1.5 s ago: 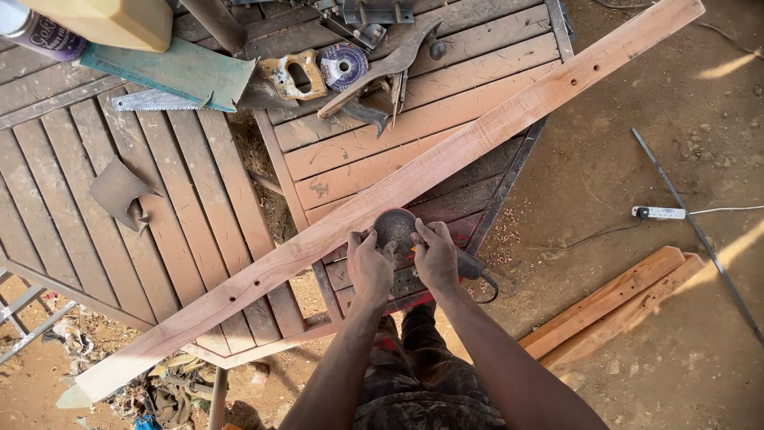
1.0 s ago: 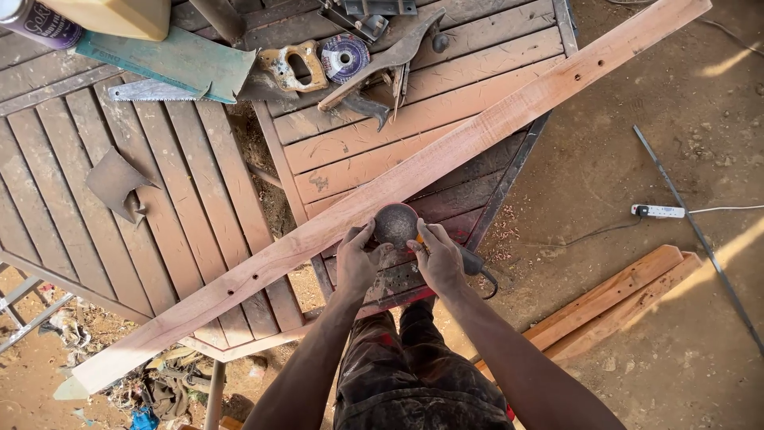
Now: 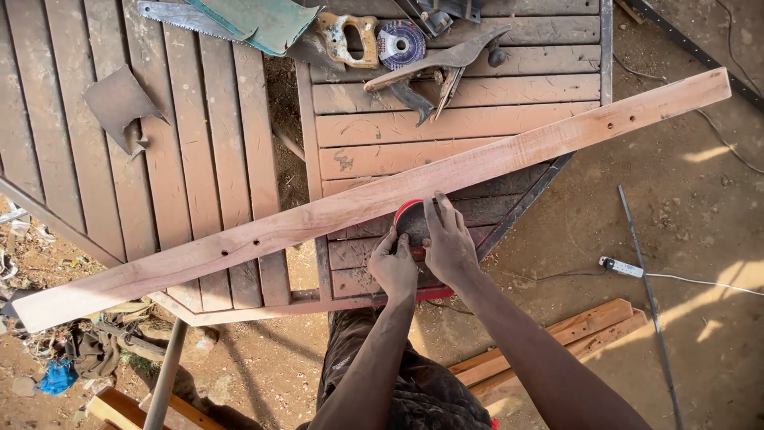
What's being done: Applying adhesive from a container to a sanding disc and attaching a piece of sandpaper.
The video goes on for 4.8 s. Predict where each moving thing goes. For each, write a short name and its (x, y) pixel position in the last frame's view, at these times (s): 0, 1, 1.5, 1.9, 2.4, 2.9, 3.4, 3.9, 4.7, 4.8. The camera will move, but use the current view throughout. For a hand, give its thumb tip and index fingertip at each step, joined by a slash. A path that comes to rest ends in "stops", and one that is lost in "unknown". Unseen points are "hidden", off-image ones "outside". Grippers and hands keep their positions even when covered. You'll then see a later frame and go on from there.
round sanding disc with teal back: (414, 222) (412, 220) (420, 217) (421, 212) (426, 221) (422, 220) (416, 222) (421, 222) (417, 198) (416, 193)
left hand: (406, 236)/(394, 228) (404, 243)/(397, 212) (407, 238)/(409, 206) (411, 229)/(421, 195) (407, 232)/(414, 197) (416, 248)/(398, 200) (423, 242)/(398, 202) (423, 251)/(399, 204) (416, 204)/(391, 171) (414, 198)/(386, 167)
right hand: (426, 242)/(426, 198) (421, 253)/(423, 198) (415, 239)/(423, 206) (410, 244)/(425, 196) (410, 250)/(437, 198) (397, 249)/(448, 207) (421, 252)/(444, 204) (437, 238)/(445, 217) (445, 217)/(442, 217) (440, 215)/(438, 214)

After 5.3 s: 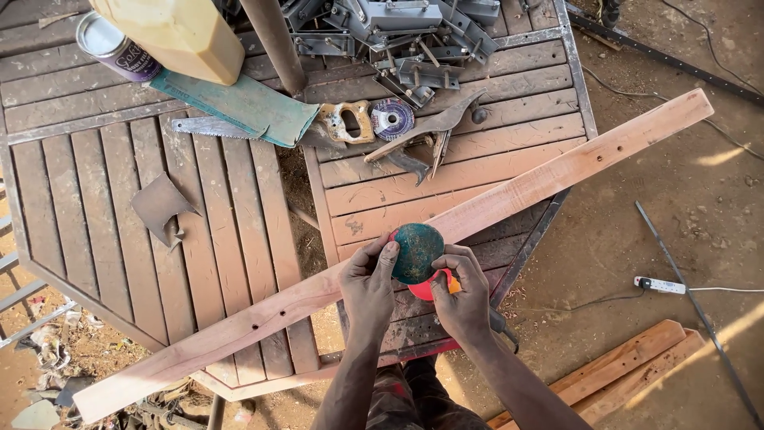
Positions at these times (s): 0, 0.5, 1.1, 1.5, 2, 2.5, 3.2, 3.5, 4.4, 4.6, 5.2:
round sanding disc with teal back: (417, 253) (412, 252) (480, 324) (563, 409) outside outside outside outside outside outside outside
left hand: (397, 243)/(389, 230) (396, 243)/(389, 232) (433, 324)/(469, 333) outside/(560, 397) outside outside outside outside outside outside outside/(516, 425)
right hand: (440, 268)/(435, 263) (439, 268)/(438, 263) (467, 380)/(489, 356) outside outside outside outside outside outside/(605, 414) outside/(588, 398) (596, 399)/(562, 415)

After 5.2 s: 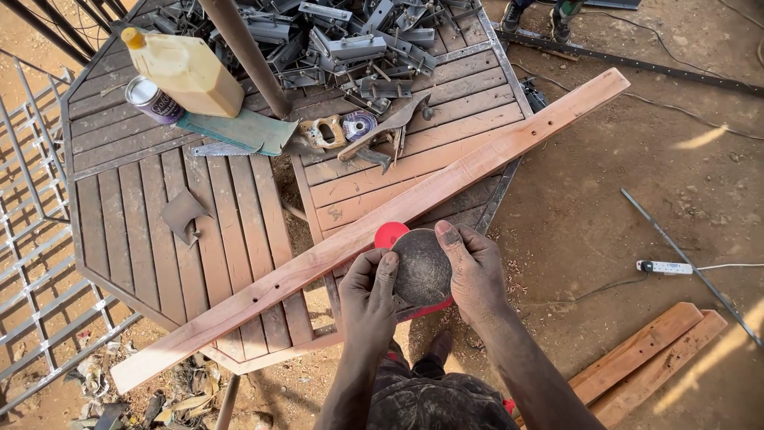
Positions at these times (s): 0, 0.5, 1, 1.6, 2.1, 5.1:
round sanding disc with teal back: (421, 268) (417, 261) (420, 259) (424, 260) (403, 253) (394, 262)
left hand: (391, 257)/(401, 260) (386, 250)/(396, 250) (381, 254)/(399, 255) (407, 268)/(409, 255) (385, 258)/(387, 252) unknown
right hand: (442, 224)/(428, 246) (440, 221)/(425, 232) (445, 222)/(432, 234) (447, 224)/(430, 233) (404, 248)/(406, 241) (400, 257)/(397, 244)

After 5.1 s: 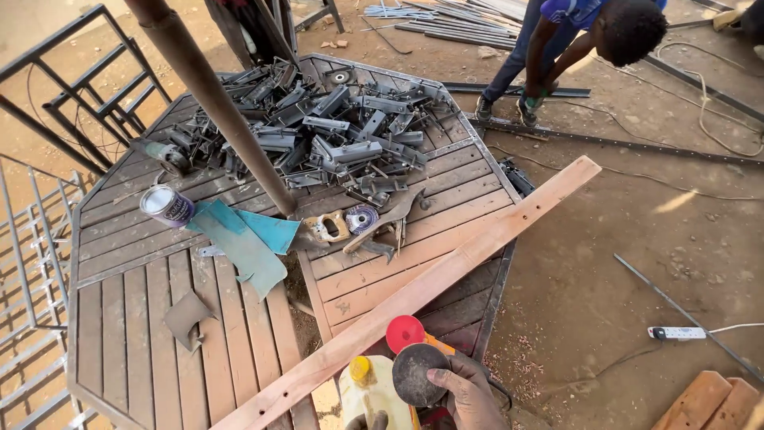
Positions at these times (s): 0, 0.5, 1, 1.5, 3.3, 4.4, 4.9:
round sanding disc with teal back: (421, 374) (415, 396) outside outside (426, 420) (443, 402) (434, 390)
yellow adhesive jug: hidden (402, 424) (402, 424) (416, 416) (602, 184) hidden outside
right hand: (429, 369)/(422, 352) (424, 397)/(417, 390) (439, 409)/(435, 399) (452, 394)/(422, 413) (728, 8)/outside unknown

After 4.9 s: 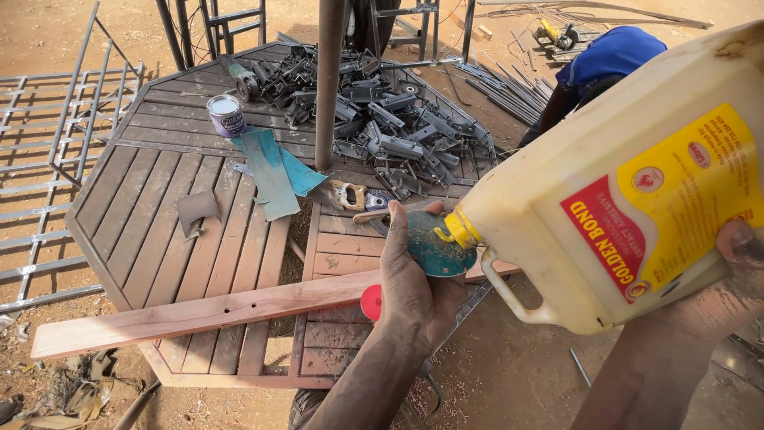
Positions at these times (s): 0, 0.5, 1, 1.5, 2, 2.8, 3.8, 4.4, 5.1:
round sanding disc with teal back: (438, 244) (438, 256) (430, 256) (432, 252) (395, 205) (202, 249) (104, 261) (236, 196) (321, 259)
yellow adhesive jug: (621, 191) (618, 219) (591, 236) (561, 260) (547, 272) (283, 237) (175, 253) stops
torn gray-brown sandpaper piece: (197, 211) (197, 211) (197, 211) (197, 211) (197, 211) (197, 211) (178, 190) (299, 199) (412, 255)
left hand: (390, 205)/(440, 207) (402, 220)/(437, 220) (391, 225)/(430, 221) (418, 227)/(428, 219) (353, 182)/(378, 172) (156, 228)/(213, 226) (71, 259)/(113, 243) (216, 174)/(251, 173) (283, 228)/(339, 221)
right hand: (716, 229)/(732, 153) (695, 253)/(724, 184) (644, 264)/(652, 224) (608, 283)/(605, 254) (585, 294)/(604, 273) (311, 237)/(294, 241) (189, 197)/(194, 196) (283, 201)/(273, 197) (407, 264)/(405, 256)

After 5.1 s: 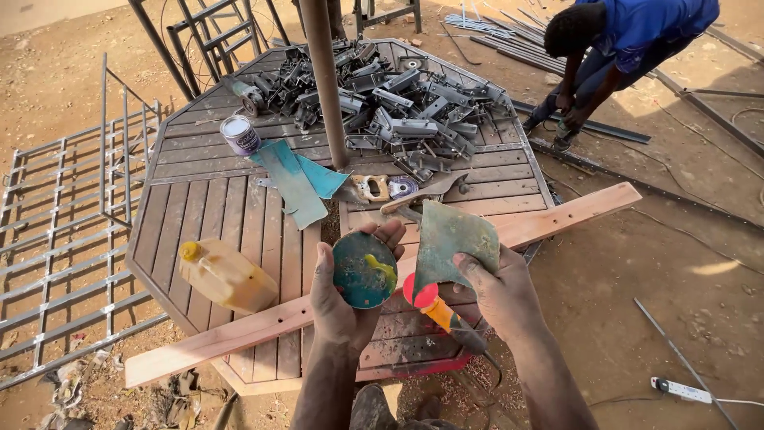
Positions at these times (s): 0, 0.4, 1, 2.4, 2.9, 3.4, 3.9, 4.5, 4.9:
round sanding disc with teal back: (363, 270) (380, 263) (377, 257) (380, 258) (386, 265) (383, 260) (401, 269) (401, 263) (391, 256)
torn gray-brown sandpaper piece: (455, 245) (421, 274) (422, 267) (402, 284) (421, 268) (411, 277) (423, 255) (435, 251) (439, 251)
left hand: (320, 247)/(373, 227) (359, 253)/(379, 215) (343, 246)/(378, 211) (347, 243)/(388, 221) (345, 245)/(394, 220) (348, 244)/(394, 218) (381, 250)/(407, 221) (362, 243)/(405, 216) (349, 236)/(397, 213)
right hand: (451, 256)/(447, 248) (438, 277)/(417, 253) (440, 276)/(414, 247) (410, 291)/(398, 259) (434, 275)/(407, 240) (421, 288)/(408, 254) (428, 268)/(415, 225) (439, 268)/(421, 230) (445, 264)/(437, 228)

